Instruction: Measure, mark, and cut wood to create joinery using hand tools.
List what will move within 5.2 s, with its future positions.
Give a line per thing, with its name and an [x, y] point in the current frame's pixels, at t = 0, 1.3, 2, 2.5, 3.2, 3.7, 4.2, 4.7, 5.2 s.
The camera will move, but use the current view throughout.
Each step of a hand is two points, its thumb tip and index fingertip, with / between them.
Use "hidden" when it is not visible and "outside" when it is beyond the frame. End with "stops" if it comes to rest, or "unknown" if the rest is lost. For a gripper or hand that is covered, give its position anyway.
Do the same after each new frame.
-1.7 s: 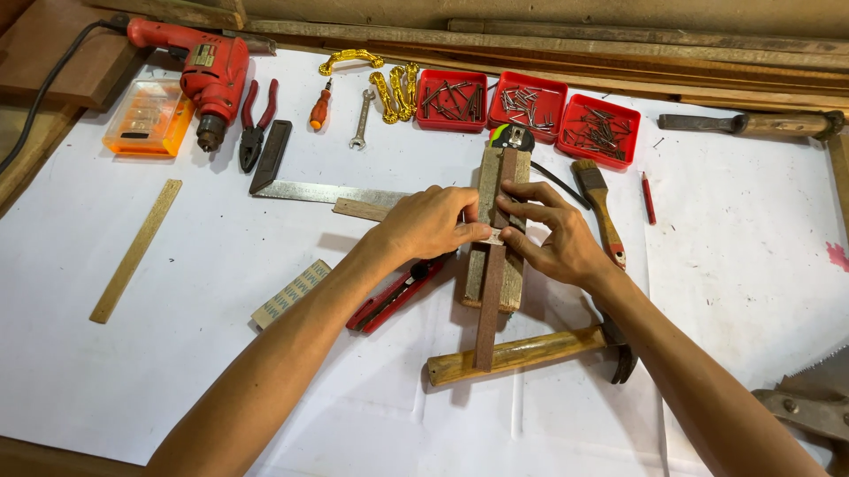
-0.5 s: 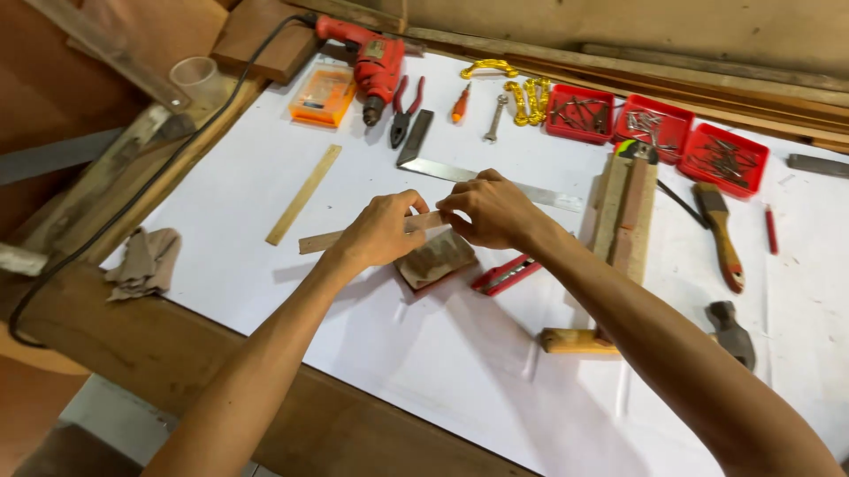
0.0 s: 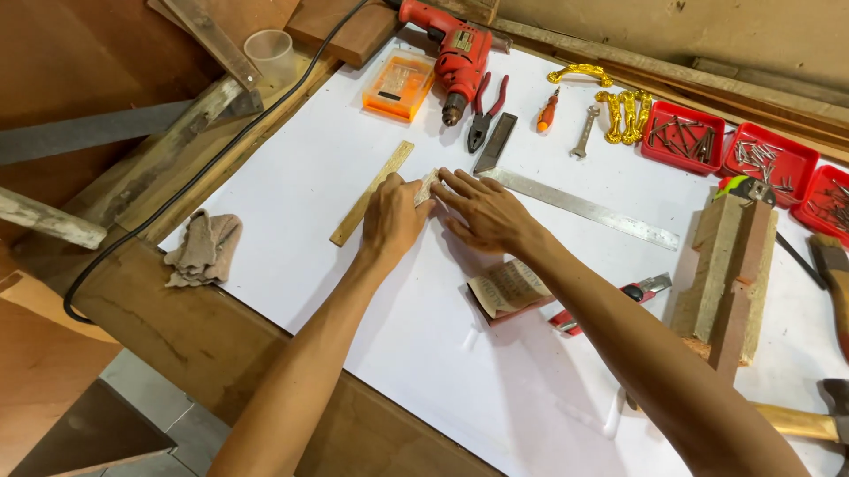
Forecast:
pale wooden ruler: [406, 212] [388, 218] stops
notched dark wood strip: [740, 291] [740, 291] [752, 292] [737, 321] [735, 289] [739, 322] [744, 295] [737, 318] [739, 321]
left hand: [433, 206]/[418, 182] [665, 301]/[657, 262] [700, 338]/[677, 312] [670, 325]/[659, 299] [664, 262]/[680, 247] [703, 347]/[685, 311] [708, 331]/[686, 326] [712, 301]/[680, 282] [521, 274]/[507, 241]
right hand: [445, 220]/[434, 184] [696, 312]/[702, 250] [752, 350]/[749, 306] [768, 335]/[778, 298] [753, 310]/[755, 289] [753, 294]/[757, 266] [735, 297]/[739, 264] [741, 302]/[740, 264] [558, 274]/[543, 248]

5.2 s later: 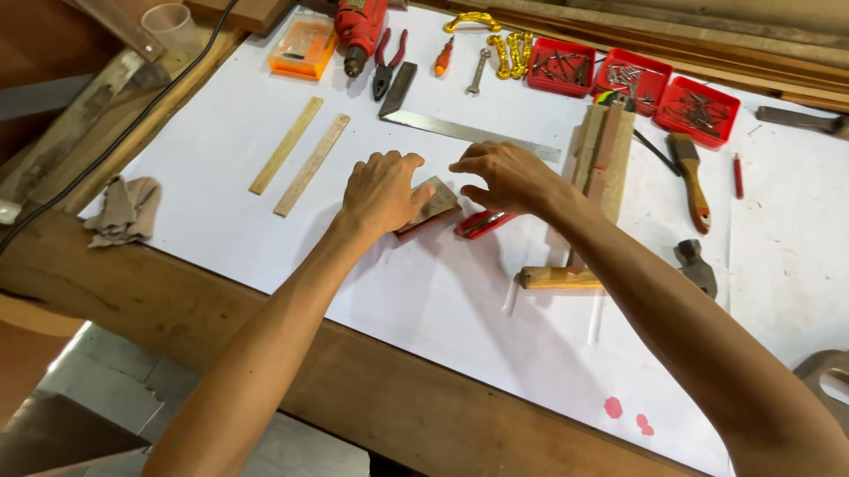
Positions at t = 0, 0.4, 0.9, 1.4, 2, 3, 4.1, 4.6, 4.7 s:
notched dark wood strip: [597, 179] [597, 179] [597, 179] [597, 179] [609, 169] [615, 169] [610, 183] [618, 171] [620, 170]
folded sandpaper: [432, 205] [426, 212] [516, 127] [575, 182] [607, 134] [612, 126] [598, 159] [610, 130] [613, 123]
left hand: [430, 191]/[416, 165] [408, 217]/[397, 169] [514, 117]/[477, 82] [607, 159]/[577, 138] [633, 113]/[610, 93] [640, 105]/[612, 91] [626, 138]/[600, 120] [635, 107]/[612, 94] [637, 96]/[613, 85]
right hand: [466, 189]/[451, 169] [440, 200]/[435, 190] [540, 137]/[553, 125] [601, 212]/[630, 142] [589, 196]/[645, 122] [598, 196]/[646, 133] [596, 202]/[635, 138] [600, 196]/[642, 135] [602, 193]/[642, 134]

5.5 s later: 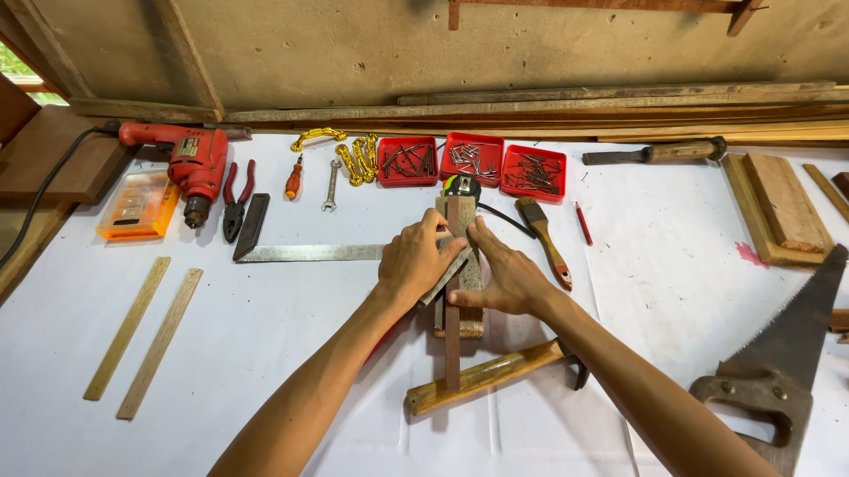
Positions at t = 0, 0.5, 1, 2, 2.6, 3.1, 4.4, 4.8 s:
folded sandpaper: [447, 268] [451, 216] [445, 260] [450, 256] [452, 217] [443, 267] [450, 234] [454, 229]
left hand: [465, 242]/[442, 227] [464, 192]/[444, 185] [465, 236]/[442, 221] [469, 236]/[448, 216] [470, 193]/[447, 181] [463, 242]/[442, 228] [471, 210]/[450, 197] [473, 207]/[454, 190]

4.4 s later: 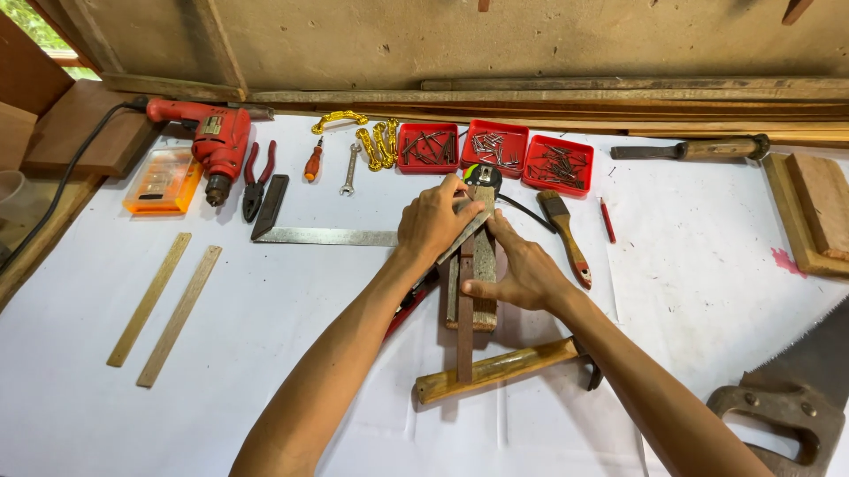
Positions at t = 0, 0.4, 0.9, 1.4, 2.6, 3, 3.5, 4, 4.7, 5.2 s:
notched dark wood strip: [466, 278] [467, 278] [468, 273] [471, 258] [469, 271] [471, 263] [469, 263] [473, 264] [466, 270] [468, 275]
folded sandpaper: [462, 228] [464, 228] [471, 227] [449, 287] [469, 278] [465, 296] [476, 285] [470, 308] [467, 250] [460, 239]
left hand: [484, 204]/[463, 190] [486, 202]/[467, 182] [486, 195]/[468, 184] [481, 267]/[455, 245] [492, 251]/[465, 235] [490, 281]/[464, 262] [489, 264]/[465, 247] [486, 292]/[459, 276] [486, 225]/[463, 212] [479, 220]/[464, 207]
right hand: [467, 291]/[495, 217] [465, 290]/[496, 214] [466, 286]/[492, 212] [490, 256]/[478, 218] [499, 250]/[474, 219] [500, 255]/[474, 223] [497, 248]/[473, 221] [500, 249]/[473, 221] [502, 235]/[477, 203] [509, 256]/[483, 211]

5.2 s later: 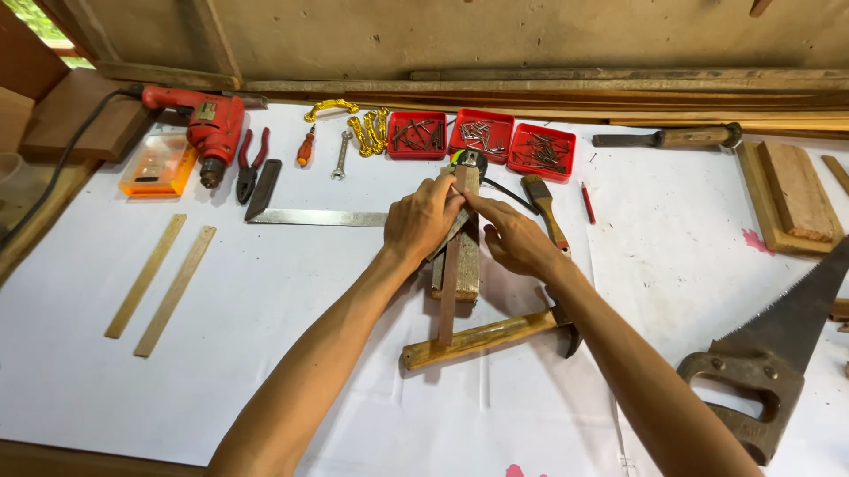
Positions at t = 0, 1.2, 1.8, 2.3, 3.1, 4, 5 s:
folded sandpaper: [448, 225] [324, 282] [324, 282] [324, 282] [324, 282] [324, 282] [344, 243]
left hand: [463, 199]/[448, 186] [378, 255]/[374, 238] [469, 248]/[443, 225] [467, 238]/[447, 215] [465, 250]/[450, 259] [381, 237]/[364, 210] [344, 267]/[327, 236]
right hand: [491, 234]/[466, 189] [426, 262]/[417, 220] [471, 254]/[464, 215] [456, 263]/[461, 201] [459, 273]/[458, 204] [422, 239]/[413, 184] [356, 244]/[336, 235]

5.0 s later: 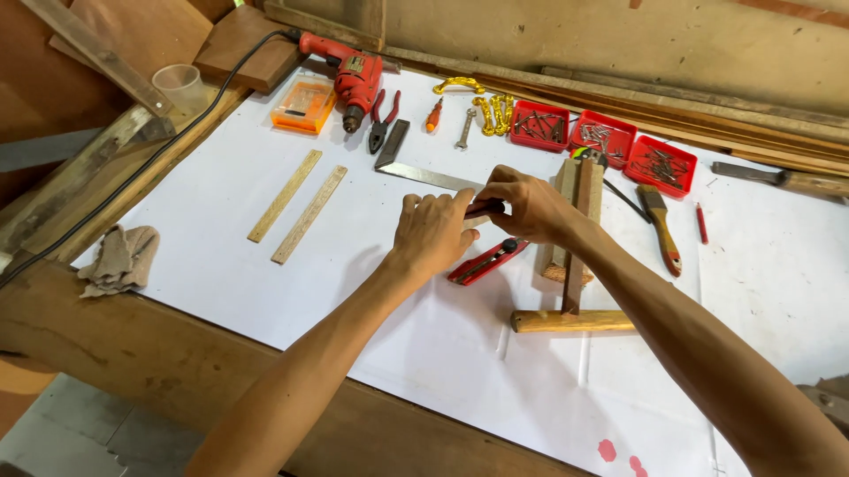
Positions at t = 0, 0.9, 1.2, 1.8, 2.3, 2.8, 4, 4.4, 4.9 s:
notched dark wood strip: [580, 232] [575, 238] [576, 237] [571, 249] [579, 230] [580, 222] [577, 224] [580, 221] [580, 255]
folded sandpaper: [478, 213] [548, 256] [558, 229] [558, 237] [565, 204] [567, 174] [560, 206] [563, 209] [560, 239]
rough pale wood block: [574, 216] [574, 216] [574, 216] [574, 216] [574, 216] [574, 216] [574, 216] [574, 216] [576, 233]
left hand: [474, 235]/[465, 204] [582, 259]/[543, 246] [589, 225]/[550, 216] [588, 231]/[548, 225] [589, 197]/[553, 197] [593, 165]/[562, 163] [584, 189]/[563, 187] [585, 196]/[558, 184] [586, 226]/[558, 220]
right hand: [491, 216]/[475, 204] [567, 279]/[578, 204] [569, 267]/[596, 187] [568, 275]/[594, 195] [570, 271]/[613, 178] [570, 262]/[611, 177] [584, 225]/[593, 188] [585, 236]/[595, 199] [571, 273]/[595, 204]

